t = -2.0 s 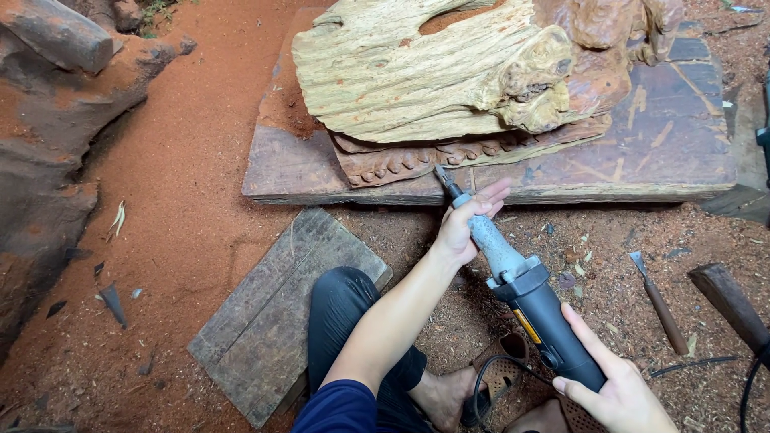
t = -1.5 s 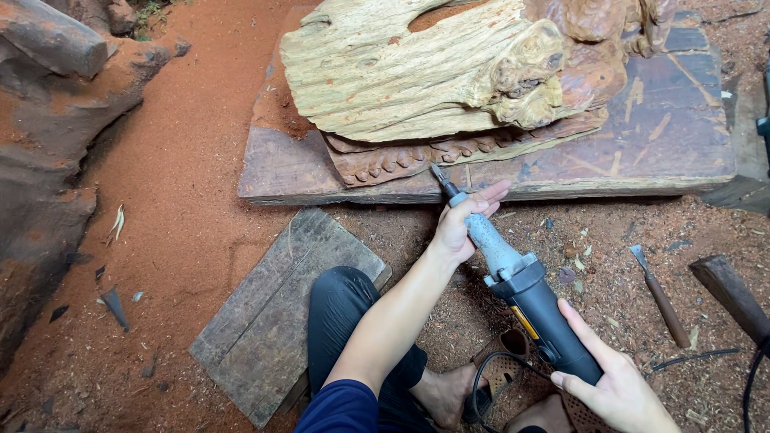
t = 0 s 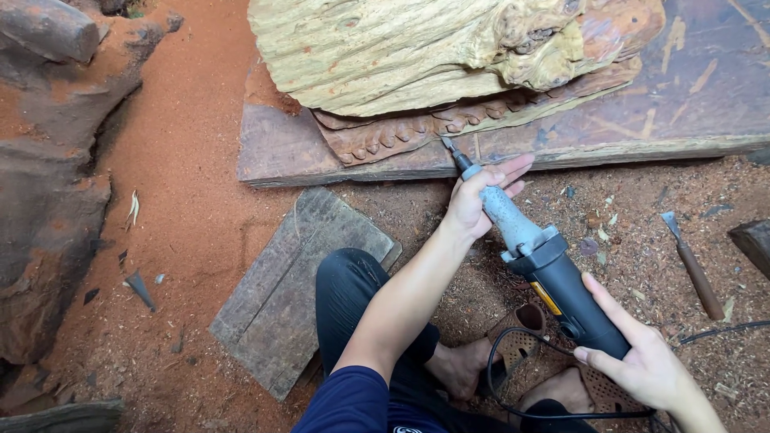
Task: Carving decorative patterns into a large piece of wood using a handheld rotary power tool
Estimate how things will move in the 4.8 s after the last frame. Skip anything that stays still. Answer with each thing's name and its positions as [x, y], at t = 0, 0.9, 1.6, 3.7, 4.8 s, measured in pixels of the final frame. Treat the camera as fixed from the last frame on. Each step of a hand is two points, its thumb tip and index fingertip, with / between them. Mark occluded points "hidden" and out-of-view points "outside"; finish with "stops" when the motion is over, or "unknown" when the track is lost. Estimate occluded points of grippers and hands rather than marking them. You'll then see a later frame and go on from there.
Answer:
black and silver rotary grinder with orange label: [545, 265] [571, 284] [540, 263] [495, 268] [508, 273]
left hand: [503, 178]/[502, 180] [529, 194]/[534, 193] [500, 179]/[502, 182] [483, 180]/[510, 151] [486, 187]/[512, 166]
right hand: [580, 355]/[587, 275] [606, 379]/[617, 300] [569, 345]/[586, 272] [490, 359]/[534, 284] [523, 364]/[549, 283]

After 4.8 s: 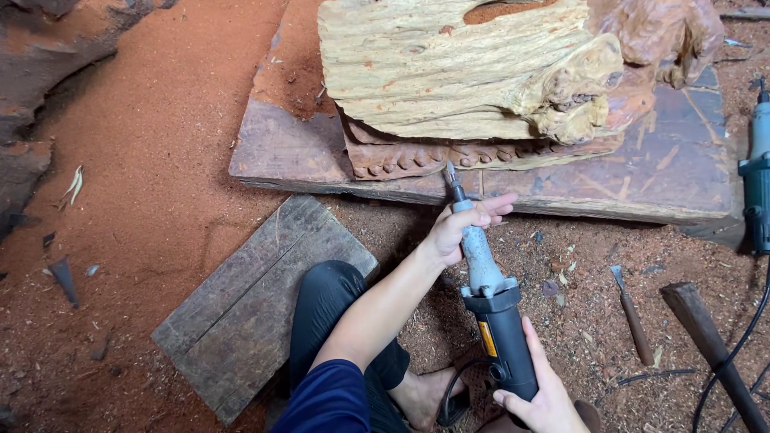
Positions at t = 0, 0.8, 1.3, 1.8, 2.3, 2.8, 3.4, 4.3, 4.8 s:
black and silver rotary grinder with orange label: [494, 304] [507, 303] [517, 299] [560, 306] [542, 289] [541, 284] [550, 282] [550, 290] [436, 293]
left hand: [487, 221]/[510, 205] [492, 222]/[515, 207] [497, 219]/[502, 223] [532, 226]/[549, 221] [506, 207]/[528, 180] [506, 207]/[529, 189] [509, 204]/[536, 191] [514, 211]/[531, 193] [462, 224]/[458, 228]
right hand: [498, 394]/[527, 318] [518, 392]/[535, 312] [535, 390]/[549, 307] [587, 402]/[599, 312] [572, 387]/[578, 298] [575, 384]/[581, 292] [590, 385]/[594, 290] [588, 390]/[593, 296] [410, 362]/[438, 329]

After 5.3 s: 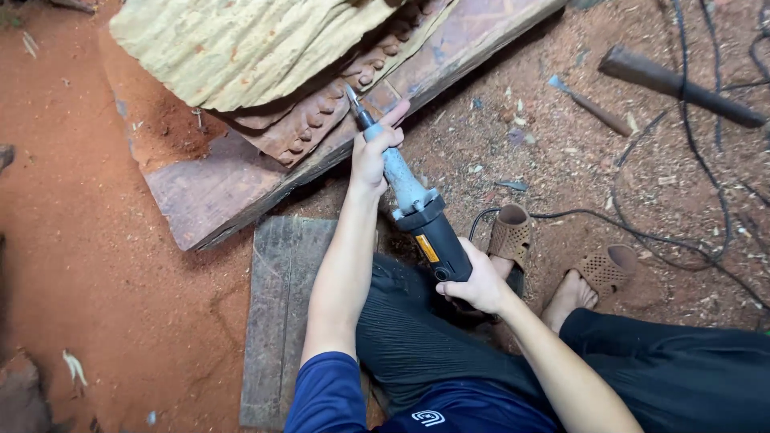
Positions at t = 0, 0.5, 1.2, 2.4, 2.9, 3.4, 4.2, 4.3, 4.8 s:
left hand: [400, 135]/[400, 137] [403, 141]/[397, 148] [408, 145]/[391, 157] [401, 142]/[407, 143] [399, 145]/[393, 155] [398, 145]/[395, 155] [405, 141]/[404, 145] stops
right hand: [435, 291]/[436, 248] [438, 289]/[440, 243] [439, 296]/[440, 248] [429, 297]/[427, 262] [428, 296]/[426, 257] [430, 294]/[428, 248] [432, 292]/[430, 260] [432, 293]/[431, 260] [431, 292]/[436, 251]

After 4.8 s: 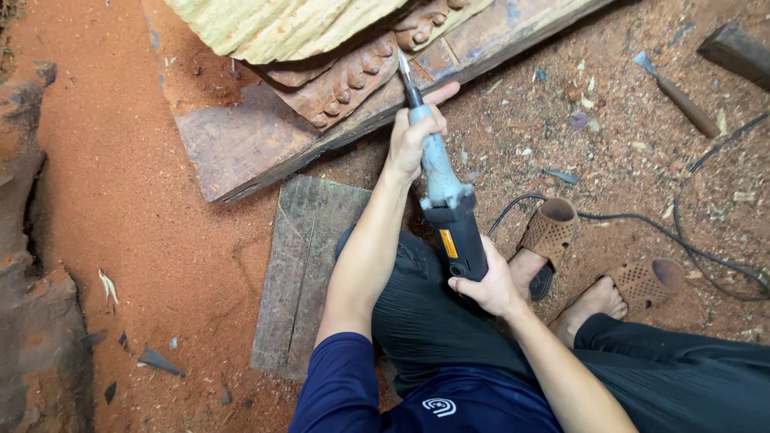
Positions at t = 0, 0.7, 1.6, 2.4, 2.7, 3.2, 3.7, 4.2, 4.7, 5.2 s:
black and silver rotary grinder with orange label: [450, 209] [455, 200] [510, 175] [517, 172] [519, 173] [512, 176] [465, 195] [416, 201] [420, 199] [450, 182]
left hand: [453, 118]/[455, 119] [462, 114]/[468, 88] [484, 79]/[475, 60] [486, 76]/[475, 64] [489, 78]/[479, 65] [490, 79]/[480, 65] [469, 100]/[460, 99] [446, 108]/[441, 103] [449, 109]/[445, 89] [466, 85]/[459, 84]
right hand: [452, 279]/[464, 237] [452, 283]/[461, 249] [544, 271]/[537, 231] [556, 269]/[549, 237] [557, 271]/[552, 243] [539, 274]/[538, 246] [470, 292]/[472, 267] [391, 291]/[407, 271] [403, 276]/[420, 252] [445, 263]/[455, 235]

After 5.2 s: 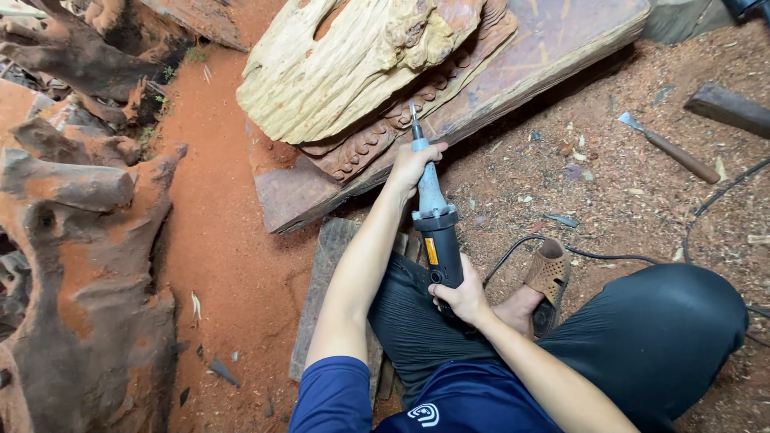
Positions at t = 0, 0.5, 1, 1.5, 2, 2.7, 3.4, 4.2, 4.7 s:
black and silver rotary grinder with orange label: [436, 223] [433, 224] [432, 224] [434, 225] [441, 227] [459, 226] [466, 220] [469, 231] [476, 217]
left hand: [443, 152]/[441, 152] [446, 157]/[444, 154] [448, 157]/[446, 151] [445, 159]/[446, 147] [445, 162]/[446, 145] [451, 163]/[451, 143] [455, 152]/[455, 141] [460, 161]/[462, 152] [454, 145]/[462, 126]
right hand: [432, 286]/[442, 265] [418, 290]/[432, 273] [419, 294]/[431, 276] [423, 296]/[434, 280] [437, 294]/[445, 274] [463, 287]/[474, 256] [477, 283]/[482, 249] [474, 297]/[487, 263] [488, 298]/[508, 221]

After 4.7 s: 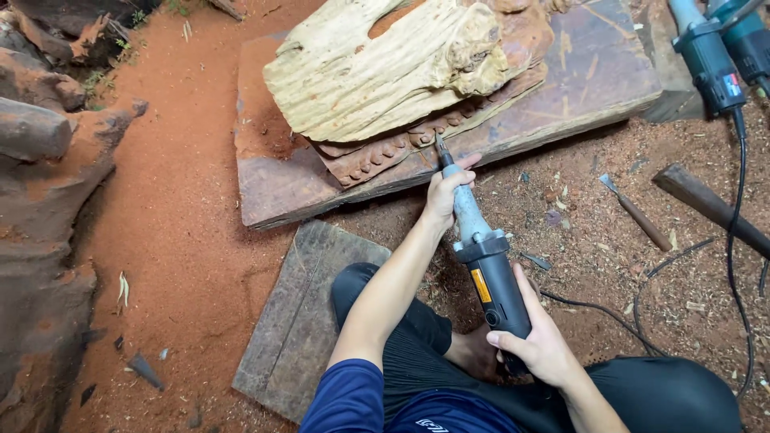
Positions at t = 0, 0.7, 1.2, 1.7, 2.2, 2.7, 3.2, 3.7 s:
black and silver rotary grinder with orange label: [484, 251] [475, 246] [481, 260] [459, 264] [462, 262] [488, 299] [494, 294] [490, 269]
left hand: [472, 176]/[479, 158] [464, 171]/[476, 158] [482, 183]/[482, 163] [459, 188]/[463, 170] [462, 189]/[472, 170] [480, 221]/[490, 218] [484, 207]/[489, 209] [474, 186]/[478, 167]
right hand: [490, 337]/[516, 262] [481, 328]/[508, 261] [482, 345]/[508, 278] [463, 348]/[489, 278] [460, 341]/[489, 275] [487, 382]/[515, 310] [505, 381]/[528, 305] [498, 357]/[519, 283]

